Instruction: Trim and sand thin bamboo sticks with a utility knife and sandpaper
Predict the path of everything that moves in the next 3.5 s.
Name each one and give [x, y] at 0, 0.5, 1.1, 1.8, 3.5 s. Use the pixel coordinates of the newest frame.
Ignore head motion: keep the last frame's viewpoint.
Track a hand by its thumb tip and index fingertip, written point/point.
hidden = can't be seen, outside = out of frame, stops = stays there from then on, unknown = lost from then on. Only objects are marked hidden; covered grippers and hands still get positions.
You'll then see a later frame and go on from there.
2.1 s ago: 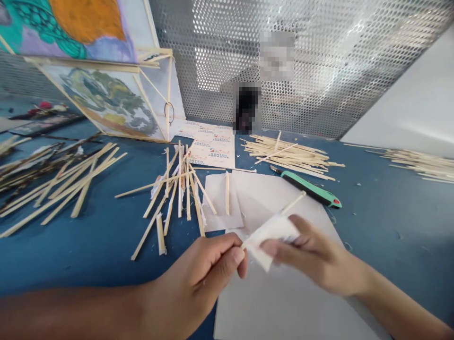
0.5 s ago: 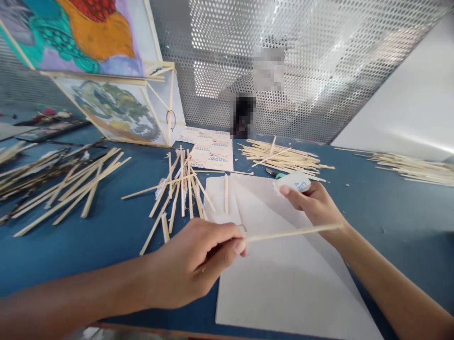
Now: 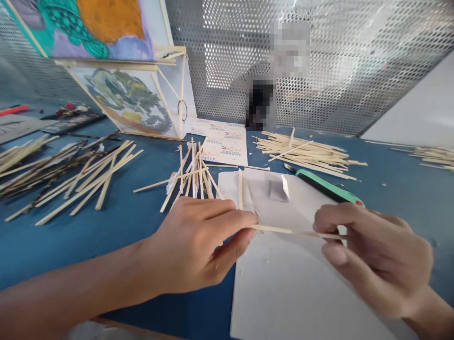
thin bamboo stick: [291, 231] [281, 224] [283, 226] [288, 228] [126, 325]
left hand: [245, 230]/[254, 229] [248, 217]/[252, 220] [247, 220]/[250, 226] [249, 225]/[257, 228] outside
right hand: [323, 241]/[318, 242] [312, 235]/[312, 241] [315, 231]/[314, 231] [312, 232]/[297, 230] unknown

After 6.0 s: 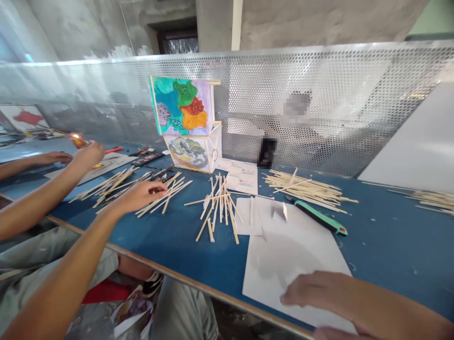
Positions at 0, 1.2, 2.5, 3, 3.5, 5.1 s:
thin bamboo stick: hidden [286, 213] [275, 203] [272, 219] [266, 202] [234, 182]
small folded sandpaper piece: [279, 212] [279, 212] [279, 212] [279, 212] [281, 210] [250, 194]
left hand: [170, 193]/[168, 194] [257, 220]/[262, 223] [254, 205]/[261, 218] [256, 221]/[265, 221] [256, 209]/[256, 220] [251, 187]/[245, 200]
right hand: [322, 335]/[290, 301] [297, 212]/[291, 213] unknown

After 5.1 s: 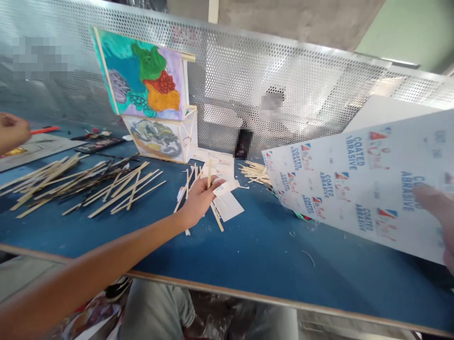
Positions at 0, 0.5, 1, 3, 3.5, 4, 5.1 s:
thin bamboo stick: [209, 175] [233, 177] [226, 179] [241, 182] [249, 205] [257, 200] [248, 211]
small folded sandpaper piece: [226, 187] [236, 194] [230, 197] [234, 199] [236, 207] [244, 206] [240, 209]
left hand: [227, 179]/[221, 192] [234, 189]/[234, 194] [230, 191]/[227, 200] [232, 195]/[224, 204] [231, 209]/[230, 213] [239, 208]/[237, 214] [234, 207]/[231, 211]

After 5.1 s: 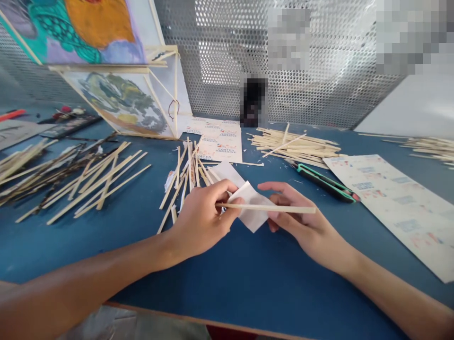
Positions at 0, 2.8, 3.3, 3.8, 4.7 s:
thin bamboo stick: [266, 208] [261, 186] [268, 193] [261, 198] [293, 211]
small folded sandpaper piece: [251, 206] [248, 196] [250, 197] [247, 197] [270, 192]
left hand: [242, 202]/[237, 207] [238, 198]/[235, 198] [236, 201]/[234, 201] [239, 197]/[234, 203] [258, 220]/[253, 245]

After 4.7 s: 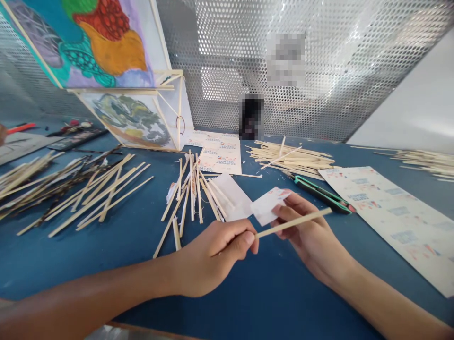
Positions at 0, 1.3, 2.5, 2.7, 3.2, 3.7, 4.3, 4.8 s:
thin bamboo stick: [291, 224] [268, 205] [268, 199] [270, 200] [266, 199] [267, 202] [269, 198] [273, 205]
small folded sandpaper piece: [270, 205] [288, 197] [279, 203] [270, 215] [273, 207] [267, 215] [281, 200] [299, 195]
left hand: [259, 232]/[254, 258] [247, 217]/[247, 244] [248, 218]/[245, 243] [250, 222]/[249, 248] [247, 217]/[242, 244] [250, 217]/[241, 244] [249, 216]/[240, 244] [252, 224]/[242, 250]
right hand: [271, 204]/[273, 208] [285, 196]/[296, 218] [269, 203]/[289, 221] [265, 204]/[270, 229] [271, 198]/[281, 226] [266, 200]/[277, 226] [274, 198]/[285, 226] [296, 185]/[304, 210]

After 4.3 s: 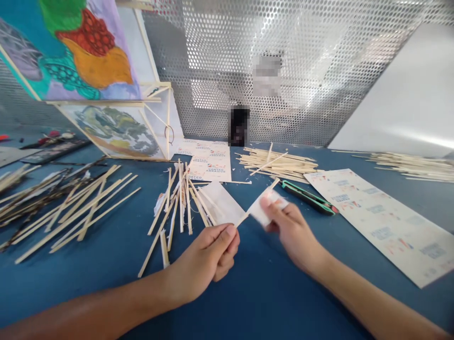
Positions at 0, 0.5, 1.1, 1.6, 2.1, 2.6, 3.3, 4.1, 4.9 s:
thin bamboo stick: [255, 205] [259, 212] [268, 205] [269, 202] [269, 202] [268, 205] [282, 257] [241, 240] [260, 209]
small folded sandpaper piece: [267, 207] [282, 201] [304, 189] [261, 221] [270, 213] [293, 196] [269, 227] [250, 232] [267, 220]
left hand: [236, 225]/[228, 255] [239, 233]/[230, 260] [237, 227]/[233, 255] [240, 226]/[229, 257] [241, 228]/[228, 254] [242, 231]/[230, 259] [234, 217]/[256, 245] [250, 244]/[238, 282] [243, 229]/[232, 261]
right hand: [260, 205]/[272, 233] [279, 191]/[289, 216] [295, 180]/[310, 208] [257, 211]/[267, 236] [262, 206]/[273, 228] [273, 200]/[285, 220] [268, 220]/[259, 215] [253, 217]/[257, 235] [260, 213]/[276, 245]

